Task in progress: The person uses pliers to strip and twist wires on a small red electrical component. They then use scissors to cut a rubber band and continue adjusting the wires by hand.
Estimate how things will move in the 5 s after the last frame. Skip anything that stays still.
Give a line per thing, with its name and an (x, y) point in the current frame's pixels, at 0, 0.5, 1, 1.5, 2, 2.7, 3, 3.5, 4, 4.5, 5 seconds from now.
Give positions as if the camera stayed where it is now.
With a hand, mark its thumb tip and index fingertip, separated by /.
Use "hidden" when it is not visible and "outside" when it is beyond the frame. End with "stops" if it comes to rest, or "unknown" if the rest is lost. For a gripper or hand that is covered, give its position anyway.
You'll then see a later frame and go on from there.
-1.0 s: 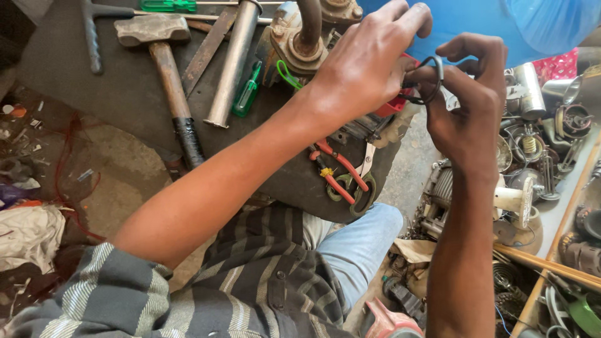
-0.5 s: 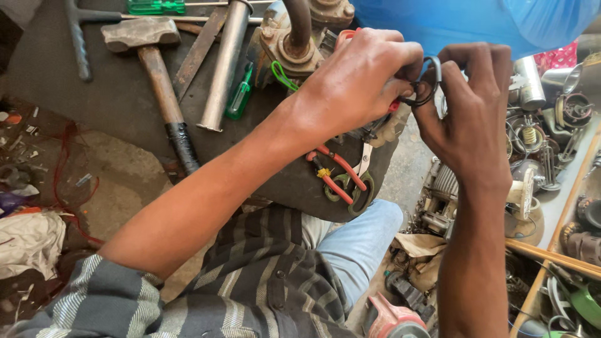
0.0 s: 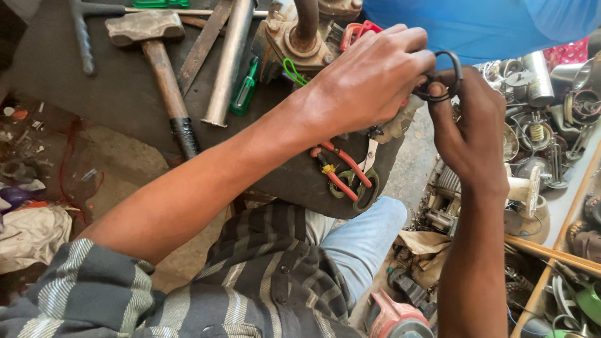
black looped wire: (449, 77) (451, 80) (441, 73) (440, 86) (442, 81) (438, 77) (440, 81) (442, 83) (434, 78) (438, 82) (438, 84)
left hand: (416, 75)/(419, 71) (428, 76)/(423, 68) (414, 81)/(418, 74) (411, 88)/(423, 73) (418, 74)/(412, 70) (416, 74)/(405, 67) (413, 77)/(411, 60) (402, 83)/(413, 73) (407, 80)/(410, 61) (402, 81)/(408, 63) (403, 89)/(406, 65)
right hand: (432, 85)/(433, 83) (425, 95)/(423, 94) (419, 94)/(424, 96) (433, 80)/(427, 80) (427, 84)/(449, 70) (422, 95)/(431, 81) (423, 97)/(428, 88) (446, 88)/(440, 83) (422, 93)/(421, 88) (448, 84)/(448, 81) (417, 94)/(420, 82)

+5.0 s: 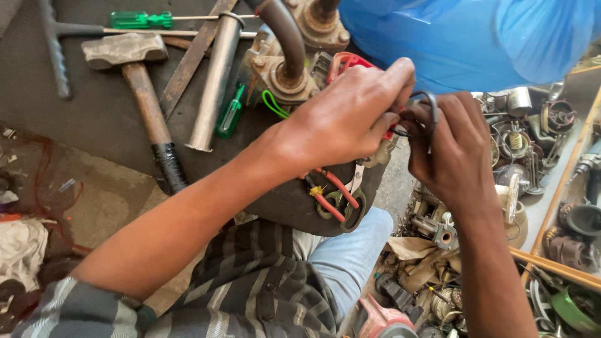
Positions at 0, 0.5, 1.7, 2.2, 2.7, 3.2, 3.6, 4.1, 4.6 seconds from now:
black looped wire: (427, 113) (429, 114) (431, 113) (431, 129) (444, 124) (430, 120) (418, 111) (406, 122) (392, 134)
left hand: (392, 117)/(395, 96) (392, 113)/(393, 97) (399, 117)/(402, 101) (403, 131)/(417, 119) (407, 118)/(425, 110) (409, 126)/(412, 119) (388, 112)/(396, 106) (347, 154)/(359, 133) (353, 156)/(383, 118)
right hand: (407, 118)/(409, 108) (400, 115)/(410, 112) (420, 107)/(417, 113) (471, 147)/(437, 152) (435, 220)/(410, 219) (436, 247)/(414, 244) (432, 183)/(441, 174) (374, 124)/(393, 72) (434, 138)/(476, 89)

